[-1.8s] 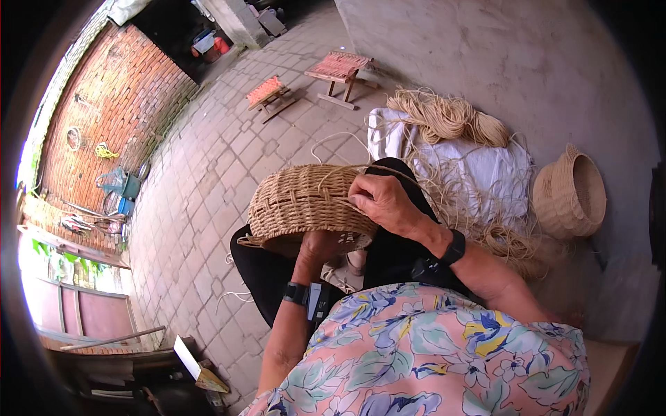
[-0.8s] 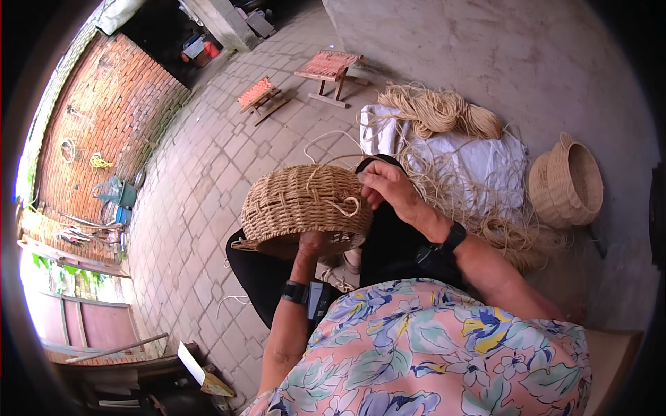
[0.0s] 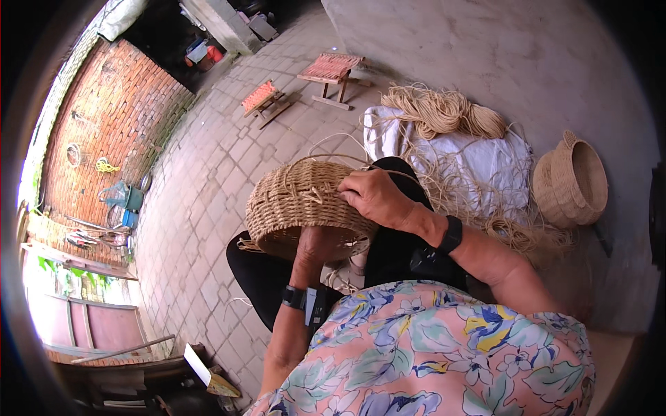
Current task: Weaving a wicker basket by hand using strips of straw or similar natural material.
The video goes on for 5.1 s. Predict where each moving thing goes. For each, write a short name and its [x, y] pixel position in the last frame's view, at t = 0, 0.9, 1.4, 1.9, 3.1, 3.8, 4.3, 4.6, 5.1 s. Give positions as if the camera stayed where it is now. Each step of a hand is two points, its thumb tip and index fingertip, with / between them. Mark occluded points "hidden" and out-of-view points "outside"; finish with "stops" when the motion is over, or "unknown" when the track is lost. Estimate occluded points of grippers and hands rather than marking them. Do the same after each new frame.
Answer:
long straw weaving strand: [335, 190] [360, 194] [368, 190] [391, 195] [386, 189] [374, 189] [372, 165] [344, 187] [375, 180]
left hand: [346, 229]/[342, 212] [318, 212]/[323, 193] [315, 212]/[324, 196] [314, 212]/[320, 195] [311, 212]/[323, 198] [310, 226]/[320, 203] [343, 222]/[340, 203] [340, 216]/[338, 204] [344, 219]/[345, 207]
right hand: [345, 196]/[345, 191] [369, 200]/[373, 198] [381, 196]/[391, 197] [415, 200]/[425, 200] [408, 193]/[413, 193] [392, 189]/[396, 189] [390, 169]/[387, 167] [350, 195]/[354, 193] [368, 226]/[375, 221]

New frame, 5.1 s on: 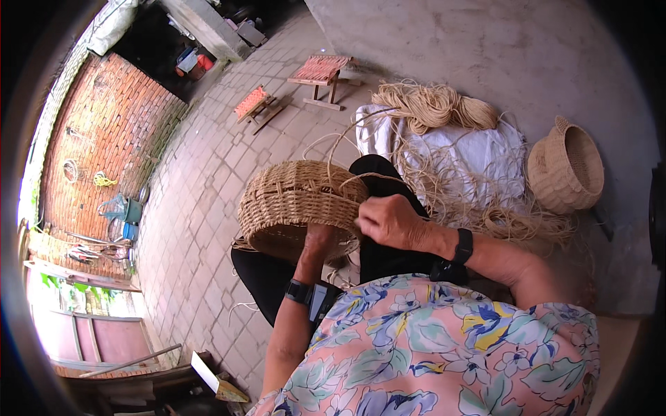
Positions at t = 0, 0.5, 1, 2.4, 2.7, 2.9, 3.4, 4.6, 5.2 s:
partly woven round straw basket: [303, 208] [303, 208] [303, 207] [299, 208] [311, 208] [309, 216] [304, 216] [303, 226] [302, 227]
long straw weaving strand: [366, 177] [356, 168] [364, 155] [357, 187] [325, 141] [319, 190] [314, 175] [387, 190] [394, 174]
left hand: [339, 217]/[340, 206] [339, 226]/[342, 210] [341, 220]/[344, 206] [349, 216]/[351, 204] [314, 186]/[325, 177] [302, 205]/[316, 194] [296, 208]/[315, 193] [293, 208]/[315, 194] [248, 231]/[253, 232]
right hand: [362, 223]/[368, 218] [359, 203]/[358, 197] [369, 205]/[372, 200] [370, 206]/[372, 201] [341, 174]/[343, 168] [332, 192]/[330, 187] [322, 202]/[321, 196] [403, 181]/[409, 175] [435, 180]/[436, 181]

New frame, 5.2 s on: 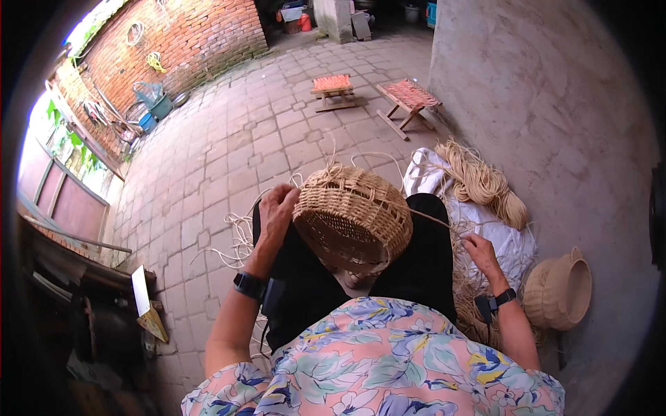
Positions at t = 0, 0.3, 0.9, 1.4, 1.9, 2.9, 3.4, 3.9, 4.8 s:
partly woven round straw basket: [352, 218] [355, 219] [353, 216] [344, 214] [355, 215] [362, 217] [367, 218] [355, 216] [355, 217]
long straw weaving strand: [435, 220] [429, 221] [324, 169] [324, 172] [409, 221] [399, 207] [393, 213] [392, 210] [385, 206]
left hand: [301, 192]/[302, 196] [335, 176]/[332, 170] [307, 170]/[307, 157] [308, 178]/[309, 169] [309, 190]/[316, 185] [337, 194]/[338, 187] [351, 198]/[354, 193] [364, 232]/[364, 222] [371, 227]/[376, 215]
right hand: [466, 244]/[464, 245] [447, 231]/[448, 226] [364, 168]/[362, 164] [338, 170]/[343, 170] [422, 227]/[418, 237] [404, 218]/[406, 208] [401, 218]/[403, 221] [395, 211]/[402, 217] [389, 209]/[397, 210]

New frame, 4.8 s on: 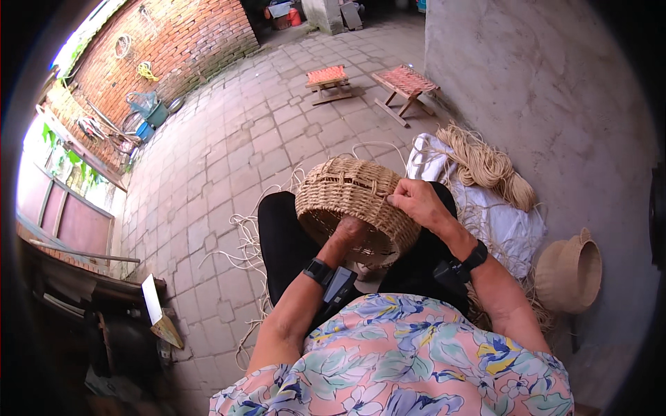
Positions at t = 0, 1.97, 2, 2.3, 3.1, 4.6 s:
long straw weaving strand: [386, 198] [399, 187] [399, 185] [400, 179] [438, 213] [416, 235]
left hand: [374, 219]/[378, 207] [378, 226]/[382, 213] [378, 227]/[381, 214] [359, 202]/[372, 198] [367, 219]/[378, 210] [374, 225]/[380, 212]
right hand: [391, 201]/[399, 201] [410, 209]/[414, 206] [413, 212]/[417, 209] [398, 216]/[405, 211] [492, 228]/[485, 235] [397, 204]/[405, 205]

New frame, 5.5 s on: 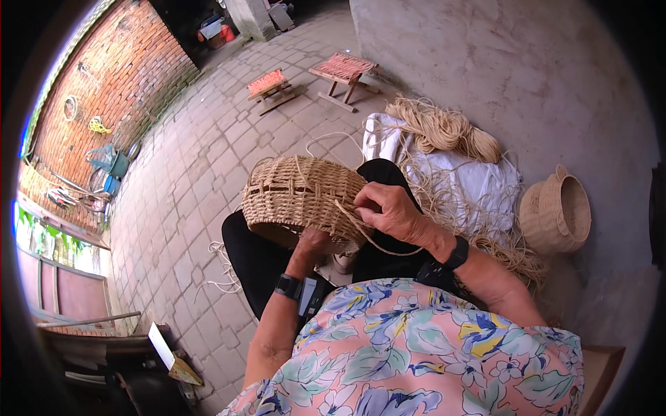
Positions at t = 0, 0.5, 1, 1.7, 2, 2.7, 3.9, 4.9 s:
long straw weaving strand: [366, 234] [401, 205] [368, 209] [389, 218] [371, 212] [386, 218] [372, 206] [319, 161]
left hand: [337, 229]/[337, 211] [340, 239]/[341, 217] [338, 233]/[338, 214] [339, 235]/[340, 217] [339, 236]/[340, 216] [335, 231]/[338, 216] [336, 228]/[338, 215] [296, 191]/[311, 179]
right hand: [361, 210]/[362, 204] [450, 206]/[455, 203] [381, 204]/[386, 206] [402, 203]/[404, 200] [378, 214]/[382, 214] [407, 226]/[410, 224] [380, 216]/[391, 216] [328, 181]/[325, 176]

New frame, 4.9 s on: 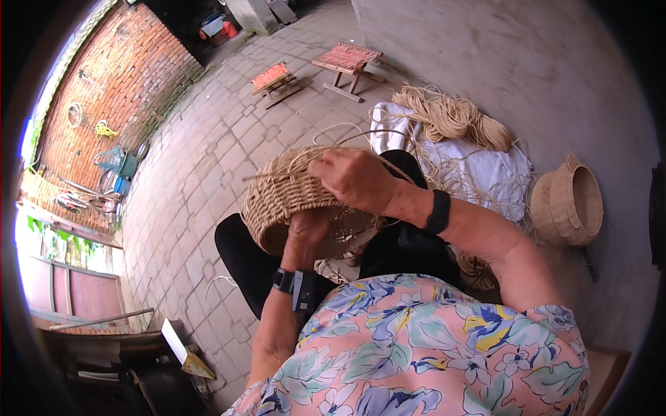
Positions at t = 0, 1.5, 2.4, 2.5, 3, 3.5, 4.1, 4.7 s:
long straw weaving strand: [317, 155] [321, 142] [340, 161] [339, 161] [383, 169] [381, 177] [407, 190] [367, 167]
left hand: [298, 185]/[313, 172] [328, 197]/[326, 177] [334, 194]/[333, 182] [334, 194]/[333, 182] [335, 198]/[334, 183] [337, 200]/[337, 188] [334, 205]/[335, 195] [346, 200]/[346, 188]
right hand: [328, 175]/[325, 169] [343, 167]/[338, 160] [355, 170]/[352, 161] [354, 170]/[351, 162] [416, 172]/[422, 172] [394, 171]/[399, 174] [477, 209]/[482, 209] [369, 175]/[372, 175]

